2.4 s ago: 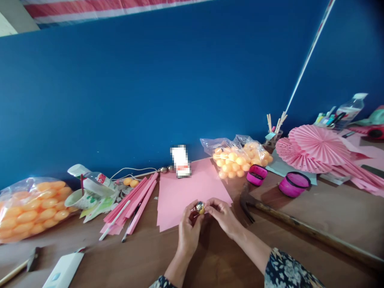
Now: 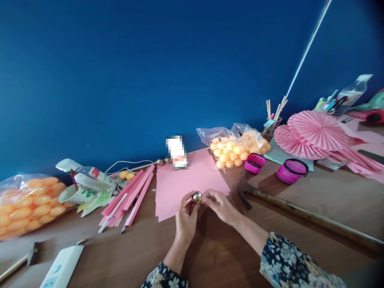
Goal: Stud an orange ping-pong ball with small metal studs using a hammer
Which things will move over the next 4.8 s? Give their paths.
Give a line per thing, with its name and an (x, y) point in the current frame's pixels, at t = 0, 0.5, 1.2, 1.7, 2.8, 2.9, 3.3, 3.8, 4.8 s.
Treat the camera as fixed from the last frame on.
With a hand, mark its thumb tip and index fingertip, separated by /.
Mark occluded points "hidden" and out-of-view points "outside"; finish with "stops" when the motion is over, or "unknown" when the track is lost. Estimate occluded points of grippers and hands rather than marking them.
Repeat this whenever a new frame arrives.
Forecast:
left hand: (199, 203)/(194, 193) (197, 203)/(193, 191) (196, 202)/(195, 192) (196, 203)/(195, 192) (194, 201)/(192, 192) (194, 201)/(192, 192) (193, 201)/(195, 194) (193, 200)/(195, 193) (195, 203)/(201, 200)
right hand: (204, 199)/(204, 203) (203, 200)/(203, 203) (202, 199)/(204, 204) (203, 200)/(203, 203) (200, 204)/(201, 198) (199, 208)/(200, 195) (202, 202)/(198, 192) (200, 204)/(199, 194) (200, 208)/(199, 197)

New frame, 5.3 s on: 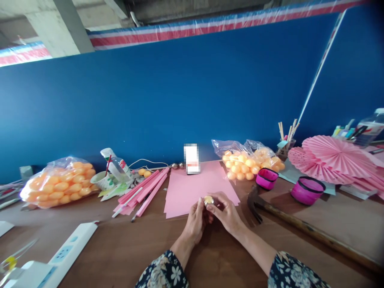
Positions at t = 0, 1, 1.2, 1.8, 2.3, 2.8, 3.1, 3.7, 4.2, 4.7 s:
orange ping-pong ball with metal studs: (208, 201) (186, 190) (192, 192) (200, 195) (202, 196) stops
left hand: (201, 199)/(212, 205) (183, 189)/(183, 184) (189, 191)/(188, 185) (196, 195)/(195, 187) (198, 196)/(197, 188) (202, 199)/(200, 190) stops
right hand: (209, 205)/(208, 195) (203, 205)/(202, 206) (208, 201)/(208, 204) (215, 197)/(211, 199) (214, 194)/(212, 196) (211, 197)/(210, 200) (211, 198)/(210, 201) stops

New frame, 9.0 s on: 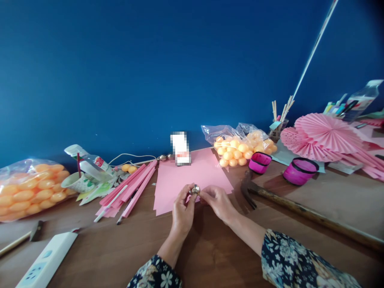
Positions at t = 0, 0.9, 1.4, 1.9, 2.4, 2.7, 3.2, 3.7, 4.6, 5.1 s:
orange ping-pong ball with metal studs: (195, 190) (196, 191) (198, 192) (198, 193) (192, 192) (182, 187) (188, 189) (192, 190) (195, 190) (196, 190)
left hand: (196, 194)/(194, 185) (194, 192)/(193, 184) (191, 191)/(195, 186) (193, 191)/(194, 186) (189, 191)/(190, 183) (177, 186)/(183, 185) (184, 189)/(186, 184) (188, 191)/(186, 181) (191, 192)/(190, 183) (192, 192)/(191, 184)
right hand: (201, 192)/(201, 197) (203, 190)/(202, 191) (200, 195)/(200, 187) (199, 198)/(197, 185) (204, 191)/(201, 178) (209, 184)/(207, 183) (204, 193)/(203, 197) (206, 188)/(204, 193) (203, 190)/(203, 191) (201, 193)/(200, 195)

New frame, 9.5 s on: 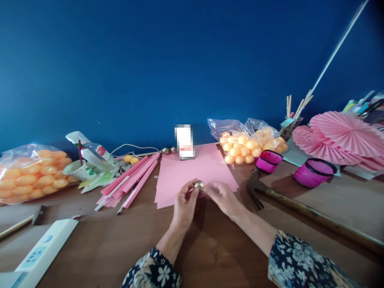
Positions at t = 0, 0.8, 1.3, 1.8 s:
left hand: (198, 188)/(197, 180) (198, 188)/(197, 179) (194, 186)/(196, 181) (190, 184)/(194, 179)
right hand: (206, 188)/(203, 193) (209, 184)/(208, 188) (203, 197)/(203, 183) (202, 198)/(202, 183)

